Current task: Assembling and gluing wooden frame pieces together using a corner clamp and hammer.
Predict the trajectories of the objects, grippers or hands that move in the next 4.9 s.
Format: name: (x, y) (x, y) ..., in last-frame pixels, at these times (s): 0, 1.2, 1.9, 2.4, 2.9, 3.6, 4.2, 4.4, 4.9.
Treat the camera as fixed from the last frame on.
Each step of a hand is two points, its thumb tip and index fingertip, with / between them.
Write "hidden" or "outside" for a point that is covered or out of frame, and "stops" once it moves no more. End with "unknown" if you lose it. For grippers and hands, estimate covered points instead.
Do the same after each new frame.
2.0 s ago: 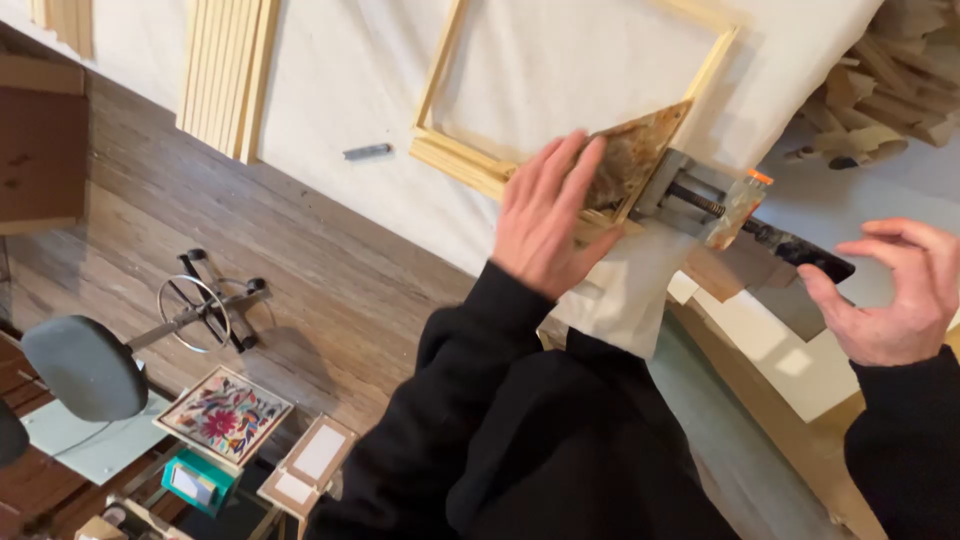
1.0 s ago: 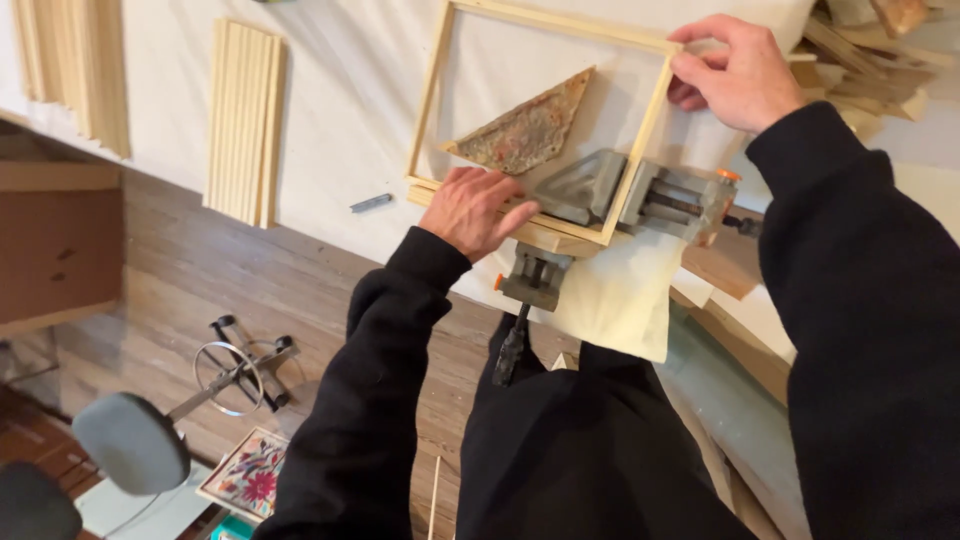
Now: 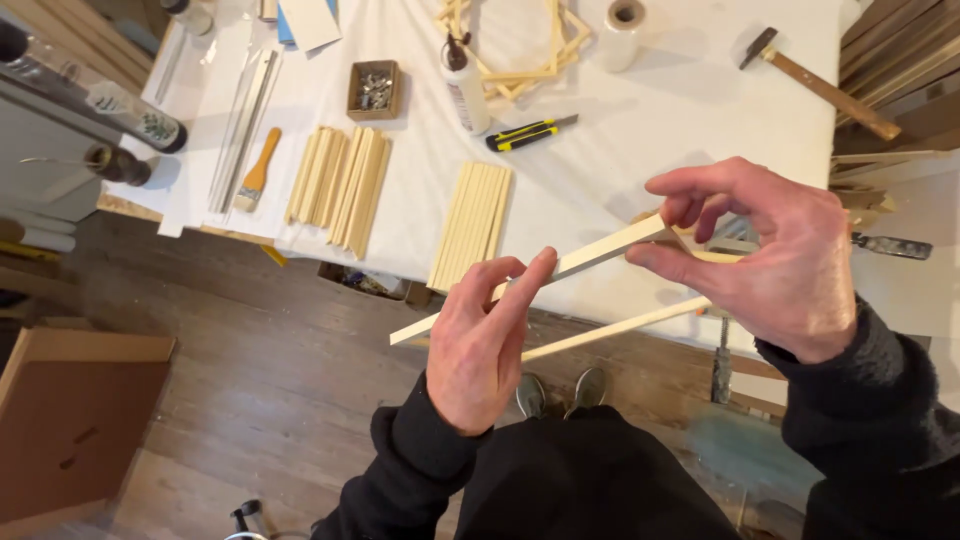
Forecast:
rectangular wooden frame: (578, 285) (523, 323) (525, 309) (526, 332) (524, 333) (514, 212) (496, 141) (504, 142) (493, 9)
left hand: (513, 312)/(546, 247) (539, 326)/(550, 264) (565, 372)/(591, 321) (558, 372)/(589, 316) (546, 358)/(576, 307) (338, 240)/(325, 198) (329, 178)/(320, 130) (340, 174)/(331, 129) (321, 3)/outside
right hand: (637, 258)/(653, 187) (671, 365)/(704, 271) (680, 350)/(594, 224) (690, 403)/(707, 314) (745, 442)/(763, 351) (800, 330)/(818, 342) (677, 303)/(657, 265) (671, 279)/(658, 257) (660, 127)/(640, 93)

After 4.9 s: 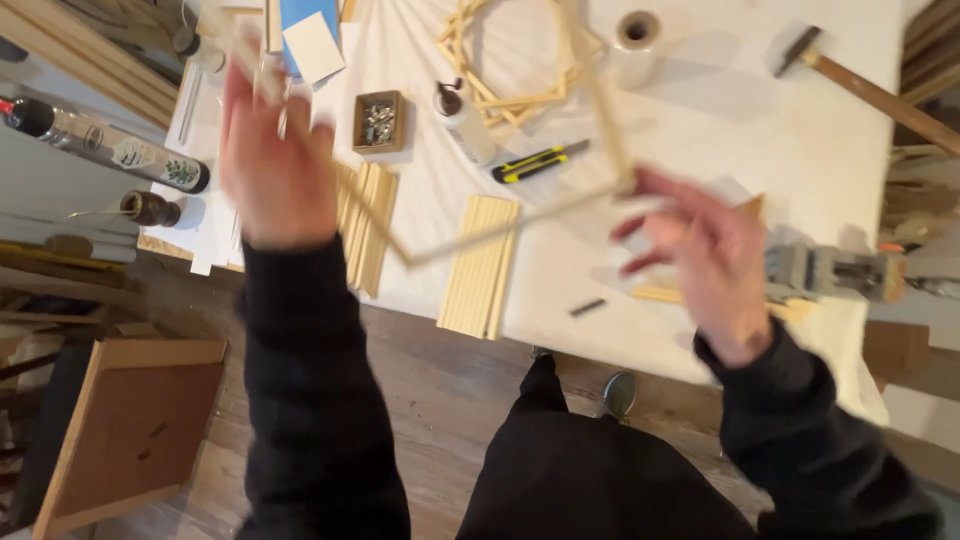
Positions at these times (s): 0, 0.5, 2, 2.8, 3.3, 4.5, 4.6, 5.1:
rectangular wooden frame: (442, 105) outside (524, 59) (524, 59) hidden hidden hidden hidden
yellow and black utility knife: (535, 162) (535, 162) (663, 193) outside outside (899, 408) (913, 396) (909, 402)
left hand: (260, 97)/(245, 43) outside (643, 341)/(650, 317) (770, 361)/(813, 336) (785, 361)/(815, 329) stops
right hand: (659, 219)/(637, 171) (589, 37)/(586, 24) (690, 231)/(708, 200) (954, 423)/outside (890, 391)/(904, 369) (851, 369)/(861, 348) stops

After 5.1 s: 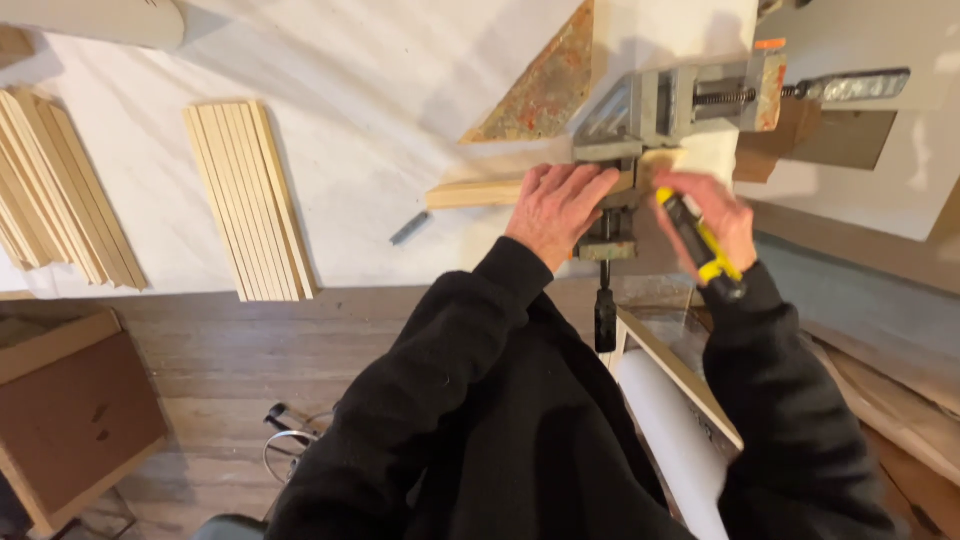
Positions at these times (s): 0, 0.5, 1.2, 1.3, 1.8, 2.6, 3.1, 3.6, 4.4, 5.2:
yellow and black utility knife: (698, 241) (687, 254) (696, 248) (709, 243) (707, 256) (764, 325) (694, 365) (690, 344) (688, 429) (720, 404)
left hand: (594, 215)/(614, 172) (594, 215)/(614, 174) (592, 221)/(611, 177) (598, 217)/(615, 177) (595, 221)/(614, 177) (642, 321)/(633, 310) (473, 363)/(478, 362) (346, 376)/(343, 377) (561, 397)/(555, 362) (585, 394)/(583, 356)
right hand: (656, 205)/(664, 182) (660, 207)/(664, 183) (658, 215)/(663, 192) (661, 208)/(666, 184) (666, 216)/(668, 195) (697, 320)/(693, 292) (605, 383)/(593, 353) (629, 346)/(611, 318) (615, 400)/(625, 369) (665, 386)/(657, 346)

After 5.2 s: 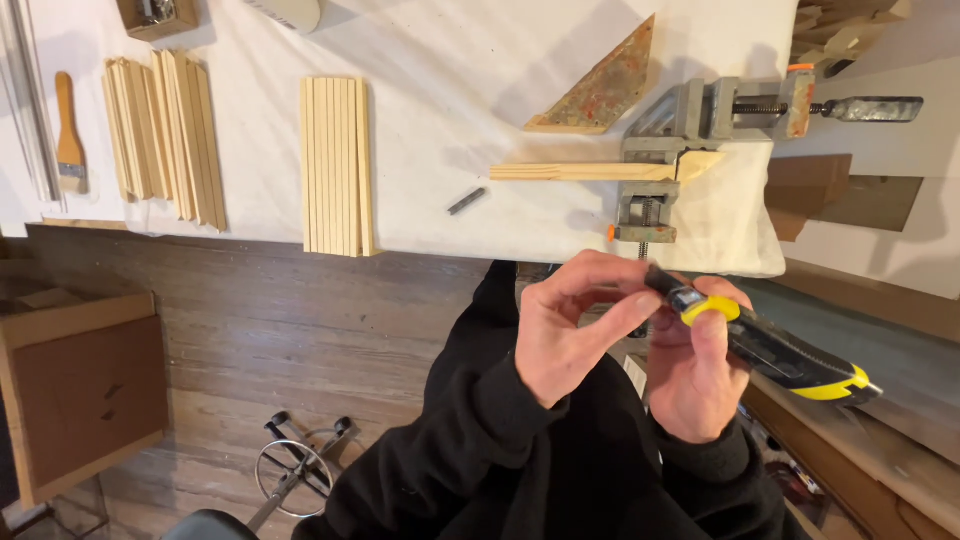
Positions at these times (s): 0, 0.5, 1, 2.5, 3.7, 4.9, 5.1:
yellow and black utility knife: (765, 342) (821, 314) (744, 234) (755, 228) (509, 73) outside outside
left hand: (648, 307)/(650, 272) (550, 231)/(549, 266) (644, 193)/(676, 155) (640, 203)/(669, 165) (253, 328)/(281, 355) (282, 235)/(288, 242) (302, 209)/(289, 181)
right hand: (715, 323)/(707, 294) (737, 269)/(754, 250) (715, 202)/(720, 178) (716, 201)/(721, 174) (520, 123)/(516, 83) (423, 264)/(422, 282) (413, 295)/(418, 288)

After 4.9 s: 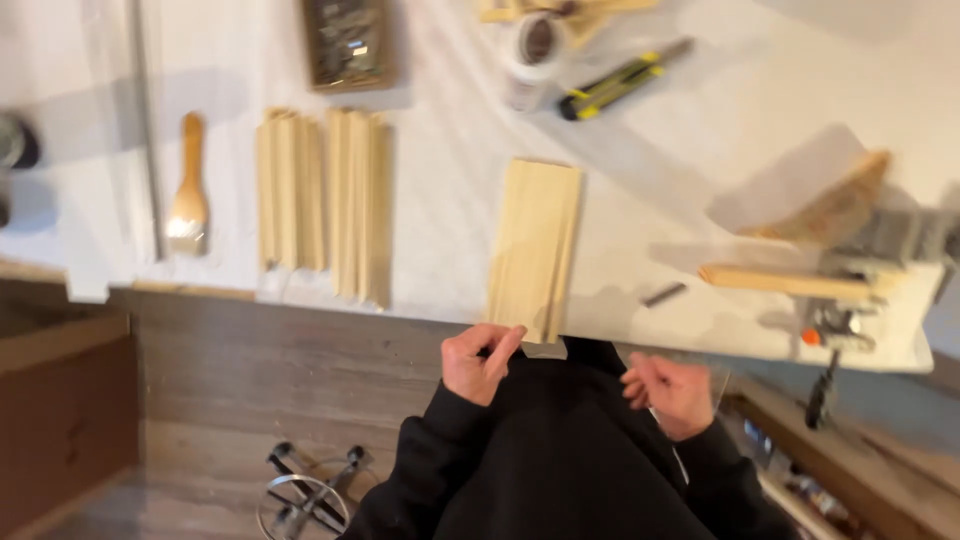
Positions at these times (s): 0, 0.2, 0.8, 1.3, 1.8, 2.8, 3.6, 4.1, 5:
white glue bottle with brown nozzle: (533, 60) (533, 60) (533, 60) (533, 60) (533, 60) (648, 77) outside outside outside
L-shaped wooden frame piece: hidden hidden (475, 244) (318, 394) (109, 442) (238, 388) (486, 471) (491, 499) (483, 504)
left hand: (516, 335)/(513, 339) (551, 313)/(539, 282) (474, 265)/(460, 258) (318, 424)/(309, 408) (115, 449)/(105, 455) (314, 303)/(297, 336) (618, 413)/(570, 431) (630, 436)/(577, 453) (631, 439)/(574, 459)
right hand: (637, 361)/(629, 376) (644, 400)/(641, 389) (740, 415)/(730, 395) (705, 372)/(704, 380) (614, 181)/(558, 213) (702, 70)/(641, 43) outside outside outside

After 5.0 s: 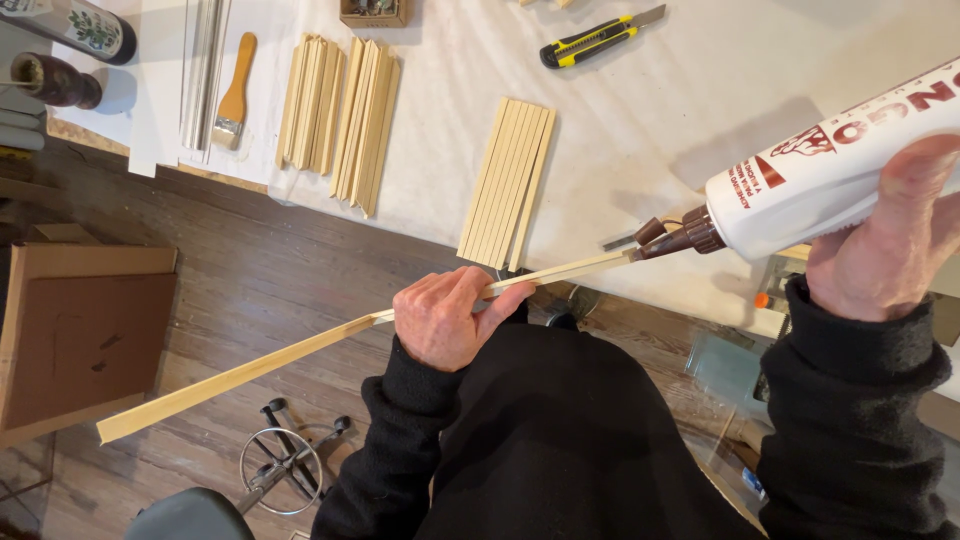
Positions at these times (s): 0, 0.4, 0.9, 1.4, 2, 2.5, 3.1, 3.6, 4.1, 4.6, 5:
white glue bottle with brown nozzle: (833, 166) (824, 166) (820, 165) (721, 170) (483, 133) (487, 132) (487, 129) (485, 102) (675, 35) (657, 54) (657, 54)
L-shaped wooden frame piece: (394, 314) (393, 312) (394, 312) (497, 278) (507, 275) (507, 275) (507, 277) (505, 280) (428, 321) (388, 315) (408, 305)
left hand: (529, 287)/(480, 300) (526, 287)/(479, 298) (527, 287)/(479, 300) (588, 256)/(542, 276) (615, 261)/(565, 277) (618, 262)/(566, 279) (619, 263)/(567, 280) (614, 267)/(564, 282) (528, 288)/(486, 309) (501, 285)/(457, 305) (539, 293)/(485, 305)
right hand: (909, 187)/(903, 125) (900, 183)/(912, 124) (893, 177)/(905, 121) (832, 154)/(804, 108) (665, 112)/(655, 49) (661, 115)/(655, 50) (669, 104)/(666, 31) (653, 85)/(678, 9) (653, 59)/(656, 56) (604, 108)/(600, 109) (697, 304)/(670, 272)

